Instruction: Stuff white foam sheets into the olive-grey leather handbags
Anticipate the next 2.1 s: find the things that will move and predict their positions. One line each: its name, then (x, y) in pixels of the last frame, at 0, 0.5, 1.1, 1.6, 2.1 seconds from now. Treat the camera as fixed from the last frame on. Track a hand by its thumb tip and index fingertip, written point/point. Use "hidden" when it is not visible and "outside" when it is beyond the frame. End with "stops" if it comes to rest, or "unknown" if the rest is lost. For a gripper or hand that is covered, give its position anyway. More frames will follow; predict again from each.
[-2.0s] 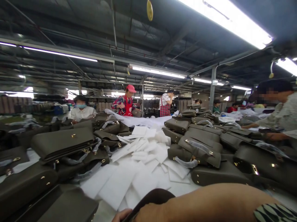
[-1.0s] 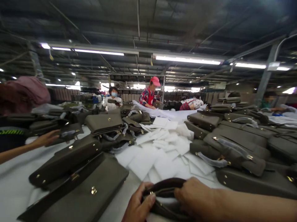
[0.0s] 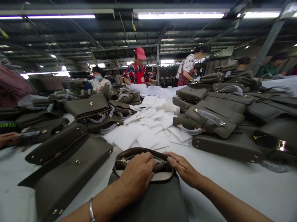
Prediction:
olive-grey leather handbag: (148, 191) (140, 186) (132, 183) stops
left hand: (151, 173)/(155, 169) (138, 167)/(138, 157) (118, 165)/(123, 155) (118, 166)/(119, 164) (117, 165)/(116, 167)
right hand: (168, 158)/(159, 156) (161, 160)/(156, 153) (130, 157)/(118, 162) (123, 164)/(127, 158) (127, 164)/(130, 164)

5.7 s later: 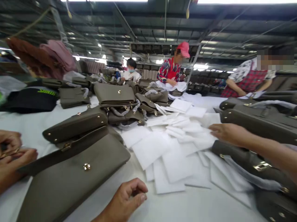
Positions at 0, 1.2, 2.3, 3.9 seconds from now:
olive-grey leather handbag: (74, 179) outside outside outside
left hand: (146, 196)/(145, 195) (94, 211)/(103, 200) outside outside

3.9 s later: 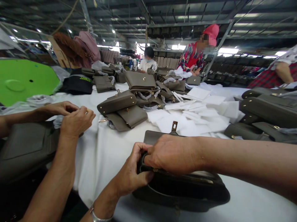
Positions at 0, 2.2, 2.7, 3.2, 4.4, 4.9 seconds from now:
olive-grey leather handbag: (181, 179) hidden hidden (191, 162) hidden (204, 176)
white foam sheet: hidden (205, 125) (212, 138) (209, 135) (169, 152) (154, 152)
right hand: (160, 166)/(159, 167) (197, 134)/(200, 128) (219, 149)/(214, 146) (213, 136)/(210, 135) (188, 146)/(181, 144) (161, 155)/(143, 143)

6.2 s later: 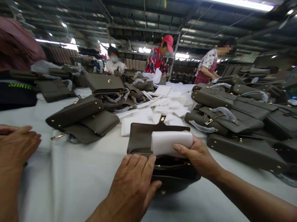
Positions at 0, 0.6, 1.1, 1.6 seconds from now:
olive-grey leather handbag: (165, 165) (162, 168) (162, 174) (161, 174)
white foam sheet: (171, 143) (172, 155) (163, 164) hidden
left hand: (156, 179)/(157, 163) (147, 188)/(156, 180) (150, 193)/(155, 185) (149, 187)/(154, 181)
right hand: (175, 148)/(176, 143) (177, 156)/(176, 146) (173, 167)/(168, 159) unknown

